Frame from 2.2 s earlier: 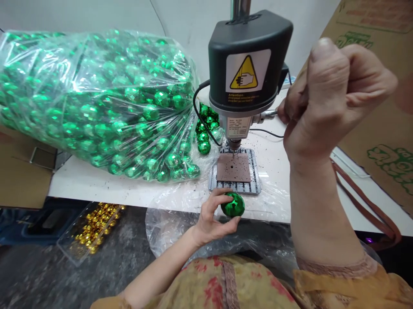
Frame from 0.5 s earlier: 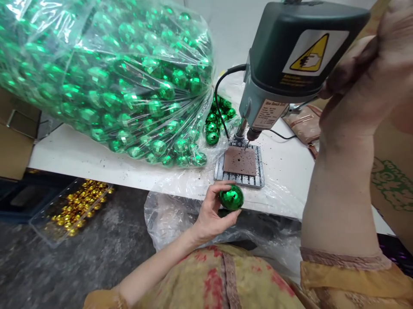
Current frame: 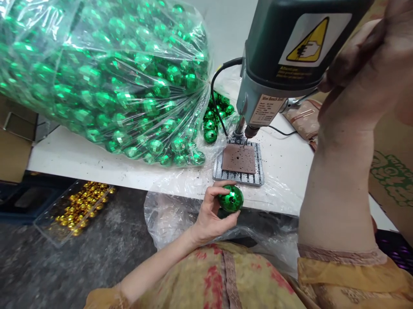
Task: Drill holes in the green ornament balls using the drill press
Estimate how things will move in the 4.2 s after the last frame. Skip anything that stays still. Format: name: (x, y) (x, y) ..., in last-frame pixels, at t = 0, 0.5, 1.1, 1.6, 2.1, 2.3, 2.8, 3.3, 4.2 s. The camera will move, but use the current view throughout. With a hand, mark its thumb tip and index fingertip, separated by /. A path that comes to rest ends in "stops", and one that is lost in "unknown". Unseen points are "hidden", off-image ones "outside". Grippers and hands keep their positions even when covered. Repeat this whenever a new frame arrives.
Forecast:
drill press lever with red knob: (358, 56) (357, 58) (359, 58) (364, 57) (357, 42) (367, 34) (372, 31) stops
left hand: (241, 212)/(228, 194) (243, 214)/(228, 199) (245, 217)/(229, 196) (243, 219)/(229, 196) (241, 216)/(227, 192) (241, 216)/(227, 193) (241, 215)/(234, 196) (248, 222)/(231, 200) (246, 215)/(224, 198)
right hand: outside/(380, 40) outside/(380, 39) outside/(378, 41) outside/(383, 43) outside/(360, 19) (373, 32)/(375, 37) (232, 212)/(236, 187) (230, 211)/(234, 189) (227, 206)/(232, 188)

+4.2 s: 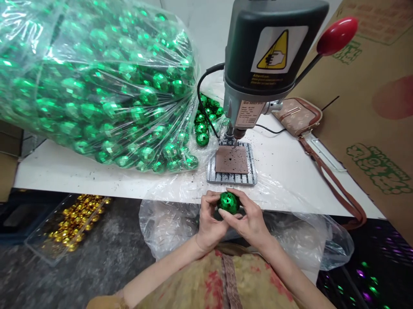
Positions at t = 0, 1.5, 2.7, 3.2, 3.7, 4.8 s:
green faceted ornament ball: (228, 203) (221, 213) hidden hidden hidden hidden
green faceted ornament ball: (203, 138) (203, 138) (203, 133) (215, 151) (219, 151) (222, 152)
drill press lever with red knob: (337, 36) (330, 44) (319, 52) (319, 50) (316, 48) (322, 42)
left hand: (241, 216)/(219, 200) (228, 215)/(225, 209) (207, 136)/(203, 128) (214, 142)/(216, 146) (216, 142)/(216, 144) (227, 154)/(223, 145)
right hand: (222, 209)/(226, 190) (328, 60)/(318, 51) outside/(340, 6) outside/(324, 15) outside/(318, 15) outside/(321, 24)

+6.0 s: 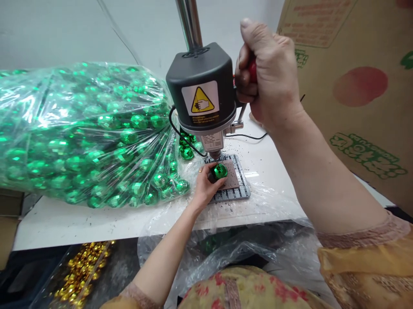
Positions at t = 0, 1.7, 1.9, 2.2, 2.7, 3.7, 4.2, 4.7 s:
green faceted ornament ball: (187, 153) (187, 153) (187, 153) (187, 153) (187, 153) (187, 153) (187, 155) (213, 170)
drill press lever with red knob: (257, 71) hidden (263, 148) (265, 154) (265, 152) (259, 99) stops
left hand: (225, 176)/(217, 164) (227, 178)/(218, 165) (227, 177)/(218, 165) (227, 177)/(218, 165) (227, 177)/(218, 165) (204, 180)/(207, 173) (194, 155)/(187, 150) (217, 172)/(209, 164)

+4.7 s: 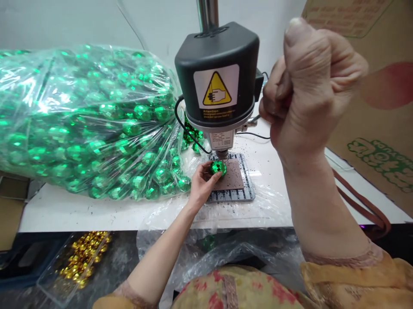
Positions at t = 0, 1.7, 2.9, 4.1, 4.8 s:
green faceted ornament ball: (198, 147) (198, 147) (198, 147) (194, 150) (218, 168)
drill press lever with red knob: (294, 86) (283, 149) (289, 93) (291, 82) (295, 87)
left hand: (222, 171)/(213, 162) (231, 178)/(222, 163) (230, 177)/(219, 165) (201, 154)/(196, 148) (223, 169)/(212, 162)

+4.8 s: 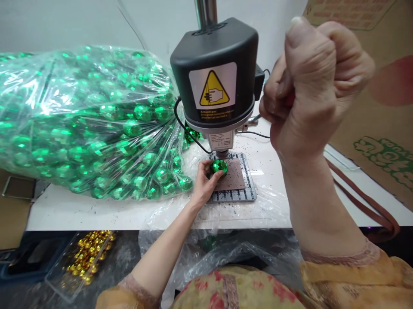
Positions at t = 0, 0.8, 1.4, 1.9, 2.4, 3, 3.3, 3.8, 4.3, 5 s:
green faceted ornament ball: (219, 168) (225, 171) (225, 171) (225, 171) (225, 171) (231, 235) hidden hidden hidden hidden
green faceted ornament ball: hidden hidden hidden hidden hidden hidden hidden hidden (191, 134) (200, 164)
drill press lever with red knob: (296, 86) (292, 118) (283, 147) (281, 157) (286, 138) (287, 98) (287, 98) (289, 105) stops
left hand: (223, 169)/(213, 162) (231, 177)/(222, 163) (231, 177)/(222, 163) (231, 177)/(223, 163) (231, 176)/(222, 163) (234, 251)/(241, 239) (221, 215)/(229, 212) unknown

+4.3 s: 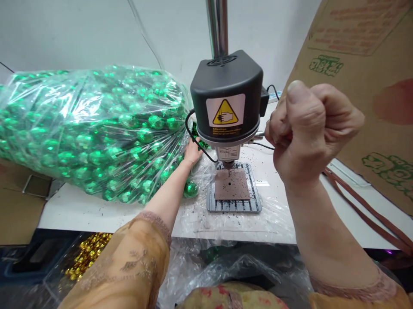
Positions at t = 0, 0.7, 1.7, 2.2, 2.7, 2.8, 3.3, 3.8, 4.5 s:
green faceted ornament ball: (199, 142) (206, 172) (229, 179) (231, 180) (231, 180) (231, 180) (231, 180) (228, 184) hidden
drill press lever with red knob: (294, 124) (294, 127) (298, 128) (295, 135) (289, 162) (286, 167) (284, 171) (294, 117) (294, 118)
left hand: (207, 142)/(202, 136) (205, 168)/(204, 162) (234, 183)/(229, 170) (235, 185)/(229, 171) (235, 184)/(229, 171) (235, 185)/(229, 171) (236, 185)/(229, 171) (234, 188)/(226, 176) (205, 182)/(211, 173)
right hand: (292, 85)/(292, 135) (293, 92)/(291, 139) (289, 92)/(295, 136) (291, 105)/(304, 147) (283, 147)/(294, 173) (279, 152)/(295, 177) (275, 162)/(292, 183) (284, 80)/(297, 123) (291, 84)/(298, 127)

